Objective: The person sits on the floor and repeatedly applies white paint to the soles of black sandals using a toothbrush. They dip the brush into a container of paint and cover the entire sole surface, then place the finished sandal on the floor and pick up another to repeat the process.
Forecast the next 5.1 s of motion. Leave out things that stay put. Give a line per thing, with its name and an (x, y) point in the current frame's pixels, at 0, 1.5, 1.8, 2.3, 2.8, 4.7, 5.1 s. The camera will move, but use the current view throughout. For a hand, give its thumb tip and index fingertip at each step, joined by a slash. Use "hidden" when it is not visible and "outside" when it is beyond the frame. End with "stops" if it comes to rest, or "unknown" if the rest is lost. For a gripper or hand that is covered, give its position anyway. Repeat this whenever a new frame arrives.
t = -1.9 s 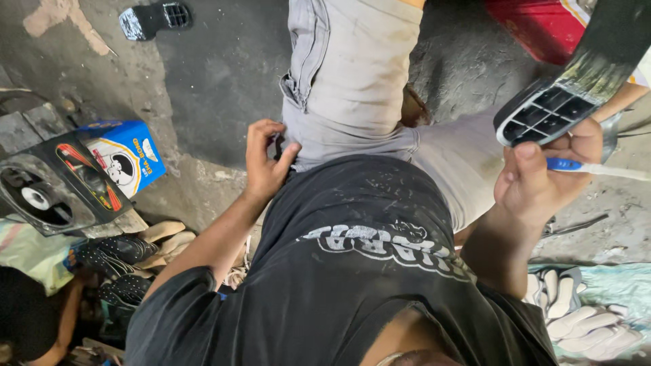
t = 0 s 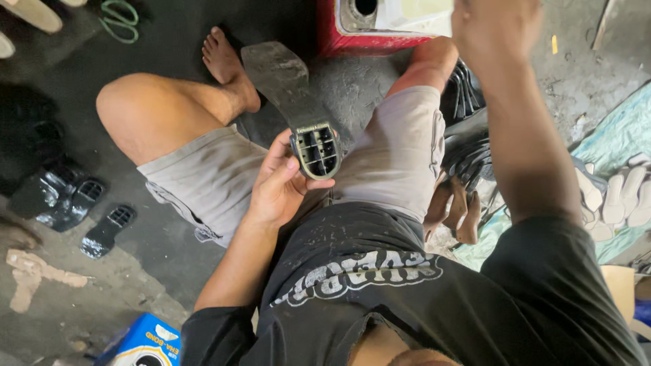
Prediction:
white and blue toothbrush: hidden (370, 147) (357, 197) (367, 119) (402, 61) hidden outside
black sandal sole: (295, 107) (266, 211) (270, 210) (177, 195) (81, 248) (108, 250) (108, 250)
left hand: (293, 161)/(302, 127) (324, 174)/(282, 148) (322, 176)/(288, 158) (285, 182)/(239, 137) (111, 195)/(122, 178) (145, 156)/(120, 150) (155, 157)/(126, 146)
right hand: (465, 7)/(467, 5) (378, 148)/(379, 144) (364, 187)/(365, 185) (372, 121)/(374, 115) (410, 78)/(410, 67) outside outside

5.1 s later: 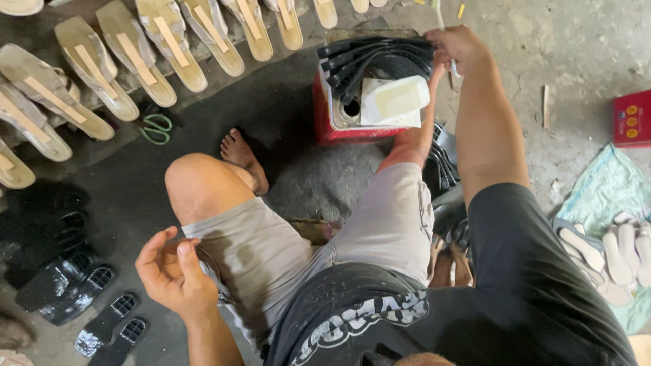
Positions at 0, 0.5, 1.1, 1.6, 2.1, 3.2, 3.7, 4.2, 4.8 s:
white and blue toothbrush: (444, 30) (467, 60) (382, 175) (318, 219) (344, 213) (382, 169) (329, 224) (333, 236) (356, 189)
black sandal sole: (381, 43) (392, 60) (332, 199) (288, 300) (241, 208) (298, 234) (312, 235) (300, 235) (298, 239)
left hand: (183, 246)/(161, 237) (295, 205)/(260, 162) (327, 232)/(336, 240) (247, 216)/(255, 227) (223, 254)/(219, 172) (233, 216)/(289, 183) (249, 218)/(306, 184) (229, 224)/(293, 182) (224, 230)/(301, 201)
right hand: (430, 35)/(427, 39) (452, 72)/(447, 65) (359, 195)/(356, 192) (320, 252)/(314, 241) (336, 228)/(338, 230) (389, 172)/(384, 166) (345, 218)/(340, 213) (352, 224)/(347, 219) (368, 195)/(364, 188)

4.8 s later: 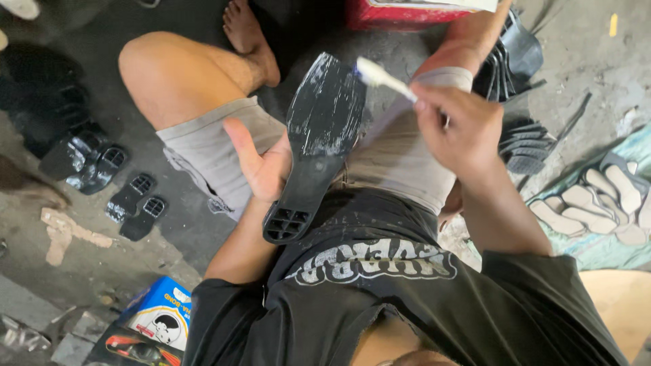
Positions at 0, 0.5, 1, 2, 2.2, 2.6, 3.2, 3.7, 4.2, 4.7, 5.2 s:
white and blue toothbrush: (405, 91) (384, 146) (385, 128) (385, 85) (373, 111) (358, 168) (400, 174) (455, 12) outside (408, 116) (398, 117)
black sandal sole: (316, 147) (309, 118) (325, 125) (337, 125) (316, 117) (294, 118) (288, 94) (317, 51) (293, 35) (296, 31) (218, 65)
left hand: (225, 123)/(326, 96) (245, 98)/(318, 83) (252, 115)/(327, 93) (245, 136)/(344, 99) (232, 141)/(328, 84) (211, 138)/(305, 66) (212, 116)/(268, 48) (326, 119)/(326, 80) (308, 121)/(310, 89) (321, 127)/(315, 88) (324, 148)/(305, 76)
right hand: (420, 102)/(417, 92) (414, 135)/(407, 133) unknown

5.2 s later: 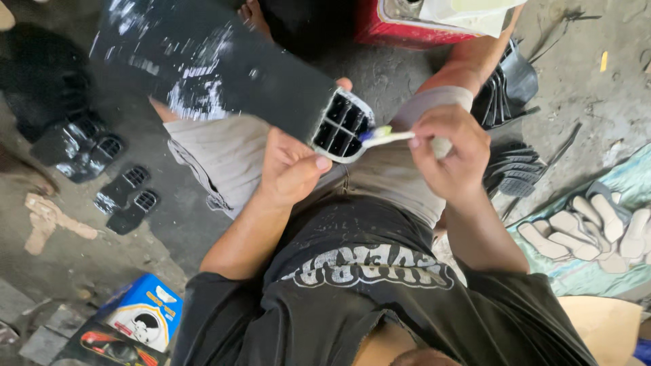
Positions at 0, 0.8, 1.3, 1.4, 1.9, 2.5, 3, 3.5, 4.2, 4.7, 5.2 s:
white and blue toothbrush: (402, 136) (375, 184) (427, 90) (451, 63) (461, 36) (462, 40) outside outside (528, 86) outside (511, 38)
black sandal sole: (239, 76) (301, 180) (173, 114) (75, 103) (173, 151) (165, 217) stops
black sandal sole: hidden hidden hidden hidden hidden hidden hidden hidden (394, 102) (342, 124) (341, 127)
left hand: (329, 161)/(316, 91) (320, 142)/(309, 127) (313, 152)/(268, 87) (209, 155)/(144, 90) (175, 139)/(183, 134) (155, 212)/(173, 211) (182, 101)/(164, 91) (264, 124)/(243, 103) (354, 94)/(405, 107) (312, 85)/(370, 82) (279, 84)/(358, 73)
right hand: (418, 132)/(424, 129) (388, 169)/(392, 163) (430, 95)/(436, 89) (456, 81)/(461, 75) (465, 55)/(471, 43) (461, 52)/(467, 42) outside outside (500, 60)/(499, 53) (534, 2)/outside (526, 51)/(520, 38)

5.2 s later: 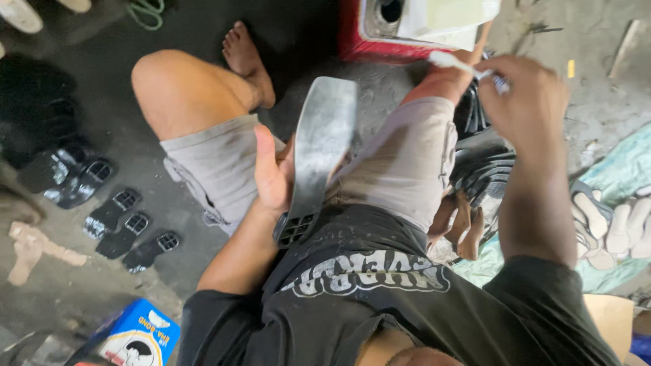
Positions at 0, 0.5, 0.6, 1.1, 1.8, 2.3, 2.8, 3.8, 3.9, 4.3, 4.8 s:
white and blue toothbrush: (470, 69) (351, 144) (342, 176) (348, 175) (394, 114) (373, 184) (372, 167) (372, 131) (368, 140) (356, 194) (372, 188)
black sandal sole: (317, 161) (326, 165) (326, 165) (315, 162) (319, 178) (322, 153) (336, 164) (346, 148) (343, 144) (336, 135) (309, 124)
left hand: (253, 126)/(330, 109) (247, 142)/(324, 98) (242, 143)/(323, 99) (218, 147)/(312, 104) (211, 159)/(317, 111) (235, 132)/(313, 98) (268, 141)/(335, 129) (241, 158)/(331, 114) (241, 158)/(329, 110) (229, 151)/(313, 94) (216, 139)/(297, 91)
right hand: (484, 80)/(478, 68) (367, 148)/(363, 143) (361, 163)/(359, 163) (369, 166)/(365, 161) (406, 128)/(402, 117) (396, 171)/(388, 165) unknown

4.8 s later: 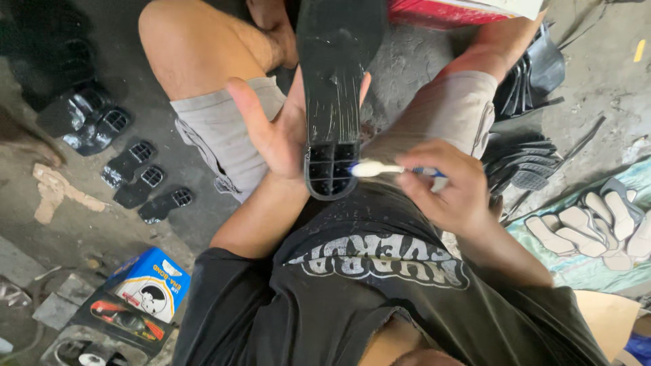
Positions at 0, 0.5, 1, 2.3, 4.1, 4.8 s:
white and blue toothbrush: (397, 169) (447, 102) hidden (434, 119) (510, 47) (548, 10)
black sandal sole: (336, 86) (370, 49) (373, 64) (282, 139) hidden (161, 212)
left hand: (228, 92)/(326, 45) (361, 136)/(372, 72) (350, 122)/(362, 95) (360, 148)/(345, 89) unknown
right hand: (395, 178)/(399, 160) (432, 129)/(439, 107) outside (446, 120)/(453, 116) (509, 65)/(517, 54) (543, 35)/(556, 16)

